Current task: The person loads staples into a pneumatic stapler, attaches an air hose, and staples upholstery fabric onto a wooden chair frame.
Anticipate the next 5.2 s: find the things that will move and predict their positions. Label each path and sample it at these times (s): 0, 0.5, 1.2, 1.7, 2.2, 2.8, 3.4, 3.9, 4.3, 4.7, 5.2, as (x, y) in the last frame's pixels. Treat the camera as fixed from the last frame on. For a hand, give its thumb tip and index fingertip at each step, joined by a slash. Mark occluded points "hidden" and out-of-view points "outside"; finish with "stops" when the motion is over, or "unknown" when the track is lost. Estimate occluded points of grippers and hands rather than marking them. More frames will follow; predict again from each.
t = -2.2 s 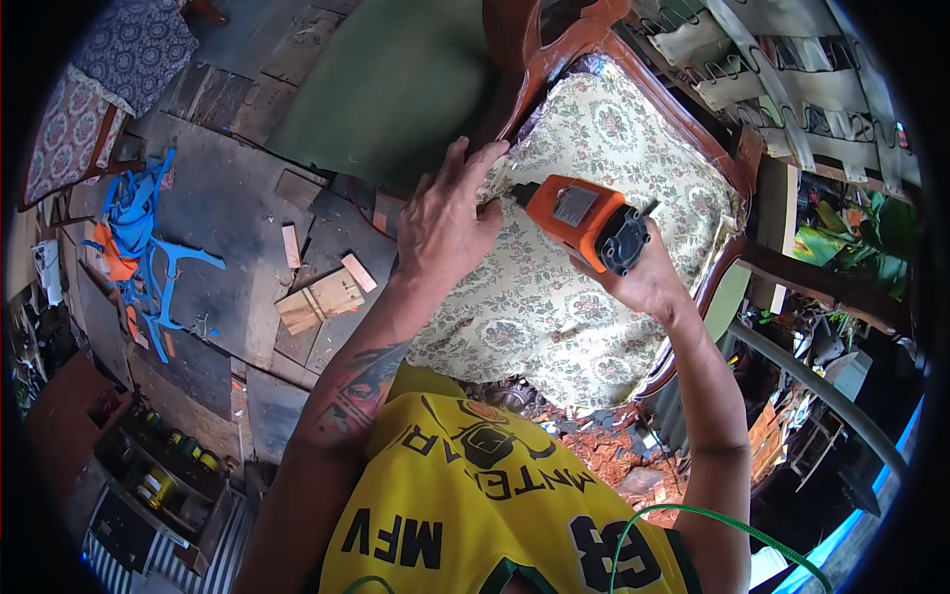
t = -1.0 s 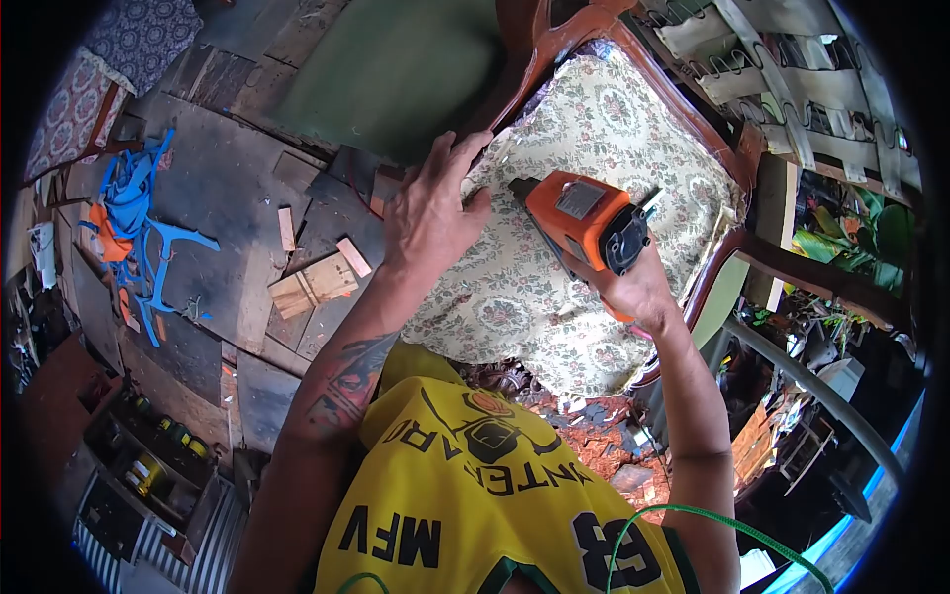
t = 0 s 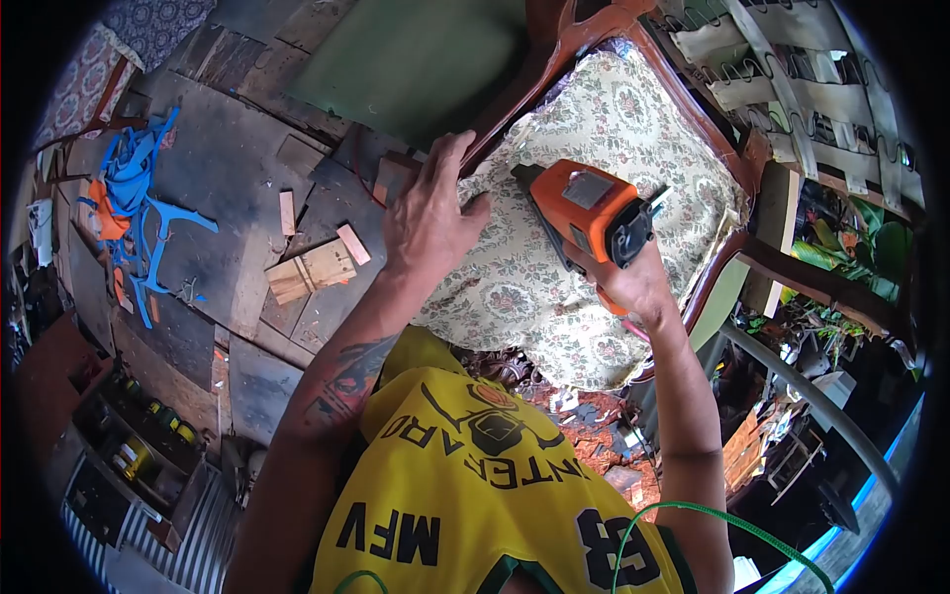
orange pneumatic stapler: (588, 208) (570, 222) (559, 216) (546, 236) (542, 234) (546, 248) (526, 255) (527, 252) (536, 259) (522, 266) (516, 268)
cream floral upholstery fabric: (579, 226) (580, 229) (574, 231) (567, 236) (563, 238) (563, 242) (562, 241) (559, 244) (561, 247) (556, 250) (551, 254)
left hand: (485, 193)/(474, 130) (478, 197)/(463, 136) (474, 201)/(460, 138) (459, 218)/(440, 157) (460, 217)/(441, 156) (451, 237)/(422, 180) (452, 236)/(422, 180) (448, 236)/(422, 181) (443, 249)/(416, 195) stops
right hand: (563, 250)/(570, 215) (556, 261)/(558, 242) (553, 257)/(553, 236) (542, 277)/(540, 255) (537, 276)/(536, 250) (541, 286)/(539, 264) (537, 294)/(528, 272) (532, 292)/(524, 268) (539, 295)/(531, 272) (534, 302)/(521, 283) (527, 305)/(518, 286)

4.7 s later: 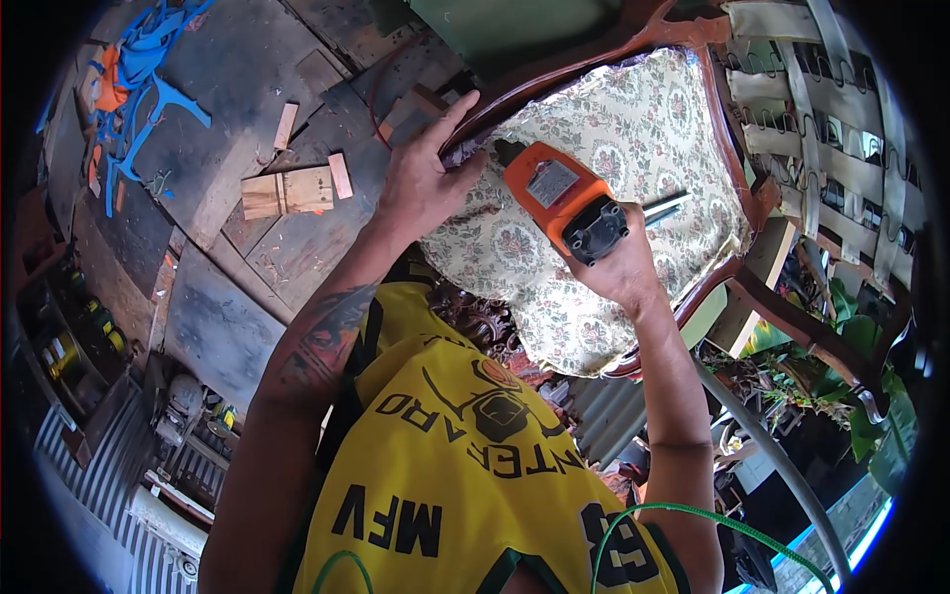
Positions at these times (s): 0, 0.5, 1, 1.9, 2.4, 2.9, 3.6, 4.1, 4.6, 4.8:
orange pneumatic stapler: (563, 199) (556, 199) (557, 199) (602, 245) (571, 260) (612, 429) (583, 465) (590, 472) (581, 485) (577, 498)
cream floral upholstery fabric: (591, 202) (585, 203) (589, 203) (585, 202) (601, 195) (632, 229) (624, 235) (636, 231) (650, 259) (668, 278)
red air hose: hidden hidden hidden hidden hidden hidden (563, 441) (565, 442) (560, 456) (550, 465)
left hand: (478, 155)/(474, 95) (478, 156)/(475, 95) (476, 157)/(477, 98) (449, 136)/(442, 120) (470, 155)/(451, 111) (579, 161)/(617, 111) (547, 353)/(587, 319) (555, 355)/(594, 310) (587, 348)/(618, 330) (656, 349)/(670, 319)
right hand: (563, 241)/(557, 216) (556, 241)/(552, 218) (559, 247)/(555, 229) (591, 284)/(595, 261) (581, 303)/(578, 259) (590, 453)/(607, 435) (563, 470)/(568, 473) (567, 481)/(577, 483) (563, 493)/(568, 492) (560, 502)/(565, 503)

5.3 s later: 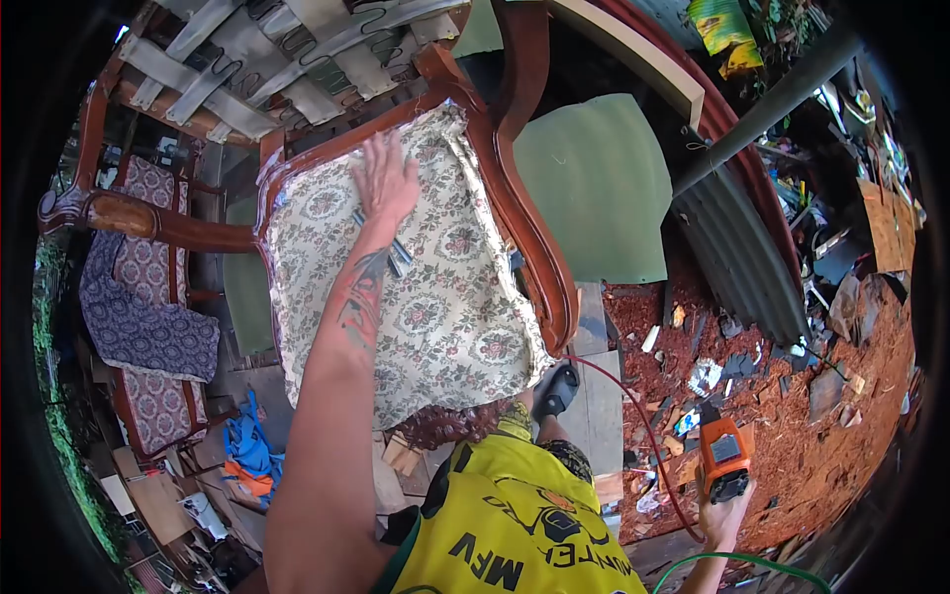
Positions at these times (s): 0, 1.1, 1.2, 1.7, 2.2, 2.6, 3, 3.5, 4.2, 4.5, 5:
orange pneumatic stapler: (723, 454) (738, 270) (705, 230) (568, 78) (338, 219) (266, 267) (213, 214) (188, 190) (177, 330) (261, 349) (244, 238)
cream floral upholstery fabric: (398, 275) (370, 273) (360, 270) (359, 278) (383, 319) stops
red air hose: (647, 428) (691, 357) (698, 343) (657, 254) (463, 245) (428, 275) (427, 287) (645, 71) outside (420, 94) (406, 180)
left hand: (414, 159)/(391, 133) (439, 263)/(435, 250) (424, 288)/(425, 272) (464, 368)/(456, 341) (455, 400)/(454, 408) (427, 384)/(432, 383) (443, 372)/(418, 379) (681, 255)/(637, 201) (449, 36)/(474, 68) (465, 203)/(460, 198) (370, 287)/(342, 285)
right hand: (697, 486)/(727, 474) (730, 319)/(739, 289) (704, 275)/(711, 232) (583, 137)/(569, 80) (362, 253)/(366, 225) (288, 280)/(290, 266) (204, 237)/(231, 216) (100, 190)/(114, 206) (194, 326)/(180, 300) (284, 345)/(279, 331) (269, 242)/(266, 226)

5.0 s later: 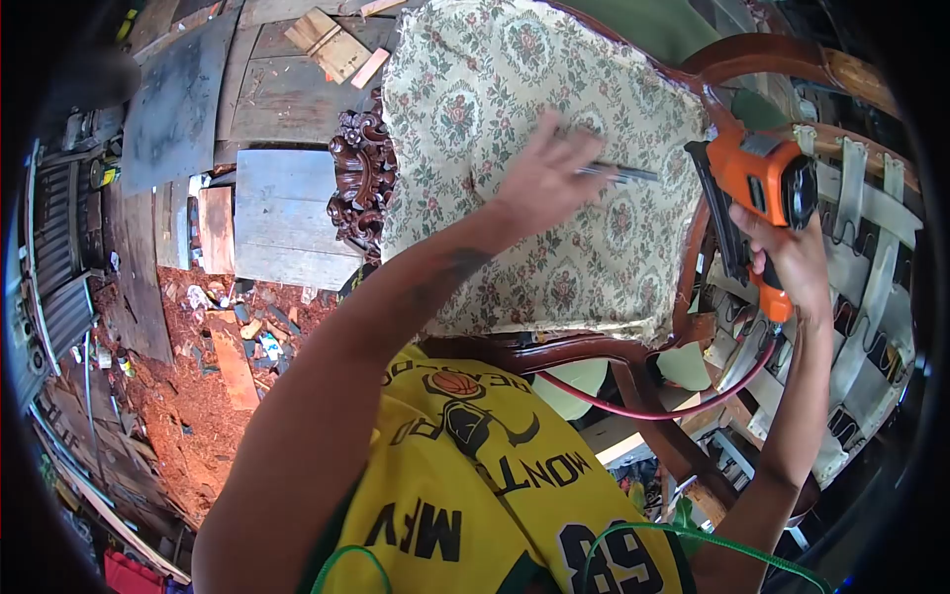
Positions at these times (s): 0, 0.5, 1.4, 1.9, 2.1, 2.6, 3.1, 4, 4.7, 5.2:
orange pneumatic stapler: (757, 186) (588, 259) (611, 246) (609, 246) (584, 233) (579, 240) (557, 238) (505, 229) (507, 225) (569, 231)
cream floral upholstery fabric: (534, 178) (534, 177) (559, 140) (537, 174) (525, 172) (531, 176) (533, 173) (526, 160) (525, 160) (535, 167)
red air hose: (668, 416) (624, 390) (612, 395) (613, 392) (604, 380) (602, 381) (595, 382) (571, 357) (573, 357) (601, 372)
left hand: (580, 186)/(604, 164) (434, 208)/(404, 188) (536, 263)/(514, 201) (445, 223)/(439, 220) (446, 209)/(427, 217) (467, 212)/(433, 207) (469, 212)/(437, 211) (456, 214)/(433, 222) (456, 213)/(434, 221) (460, 227)/(438, 231)
right hand: (732, 210)/(742, 212) (619, 287)/(596, 235) (628, 280)/(614, 248) (623, 274)/(612, 241) (601, 261)/(588, 225) (602, 269)/(586, 229) (582, 265)/(559, 221) (528, 253)/(504, 214) (529, 253)/(506, 211) (585, 275)/(572, 215)

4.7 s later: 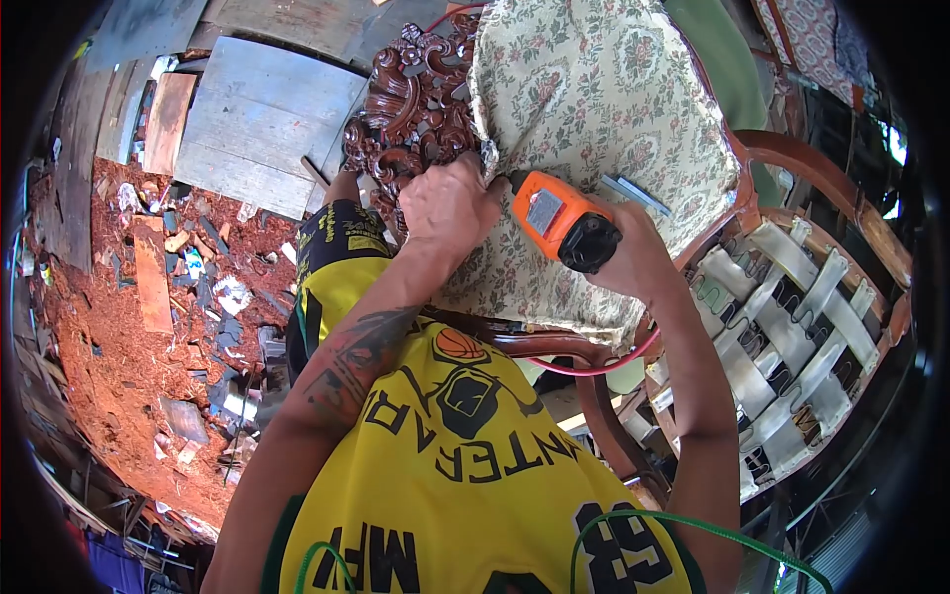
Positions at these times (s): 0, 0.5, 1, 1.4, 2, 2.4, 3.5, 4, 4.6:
orange pneumatic stapler: (561, 221) (612, 247) (623, 263) (608, 263) (561, 252) (556, 245) (601, 249) (601, 259) (583, 274)
cream floral upholstery fabric: (591, 160) (598, 171) (594, 171) (592, 175) (588, 178) (586, 172) (621, 164) (616, 164) (587, 175)
red air hose: (597, 371) (608, 385) (610, 386) (609, 388) (595, 387) (595, 378) (597, 387) (600, 391) (592, 393)
left hand: (500, 185)/(469, 185) (501, 202)/(471, 197) (477, 221)/(458, 203) (515, 208)/(468, 196) (499, 208)/(457, 206) (492, 210)/(453, 212) (507, 246)/(503, 227) (493, 269)/(496, 251) (497, 225)/(458, 217)
right hand: (575, 258)/(565, 208) (615, 293)/(619, 233) (627, 297)/(627, 249) (615, 305)/(616, 245) (581, 280)/(571, 243) (576, 275)/(558, 235) (605, 290)/(603, 237) (606, 300)/(614, 246) (587, 327)/(590, 253)

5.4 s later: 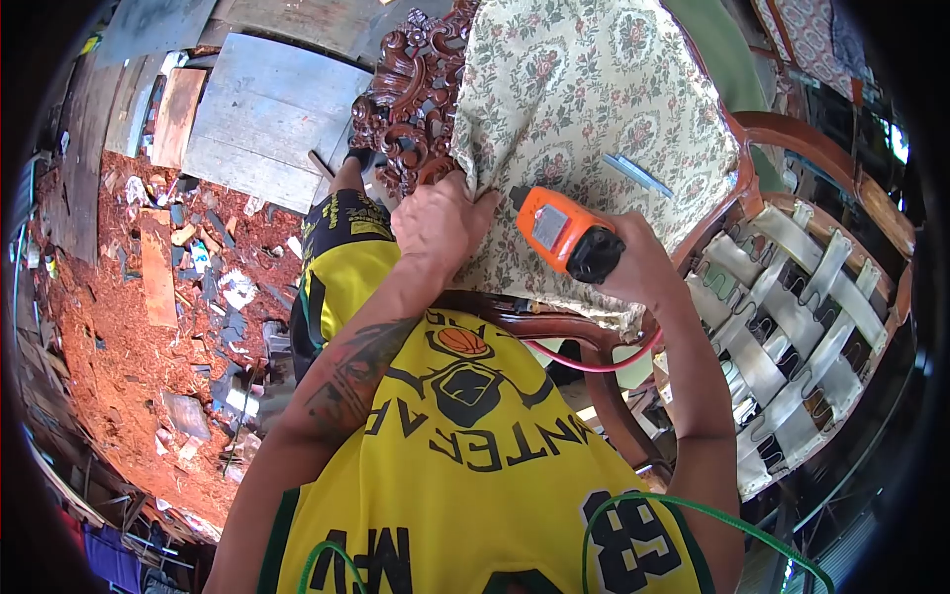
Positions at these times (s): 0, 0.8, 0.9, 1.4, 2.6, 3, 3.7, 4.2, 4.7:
orange pneumatic stapler: (566, 235) (551, 226) (552, 225) (639, 241) (623, 244) (615, 251) (586, 266) (601, 269) (571, 267)
cream floral upholstery fabric: (586, 153) (582, 151) (583, 151) (620, 158) (613, 161) (585, 167) (589, 164) (600, 156) (585, 162)
red air hose: (598, 368) (591, 360) (591, 358) (622, 372) (614, 372) (614, 370) (608, 369) (608, 373) (598, 370)
left hand: (496, 200)/(456, 199) (488, 197)/(456, 198) (488, 196)/(456, 197) (549, 278)/(536, 266) (525, 279)/(491, 223) (460, 244)/(458, 221) (499, 224)/(459, 220) (499, 236)/(481, 235) (489, 213)/(454, 210)
right hand: (583, 265)/(568, 221) (572, 260)/(553, 216) (577, 258)/(560, 210) (641, 276)/(642, 237) (631, 282)/(632, 233) (621, 293)/(627, 234) (596, 300)/(590, 245) (607, 316)/(610, 252) (584, 295)/(576, 251)

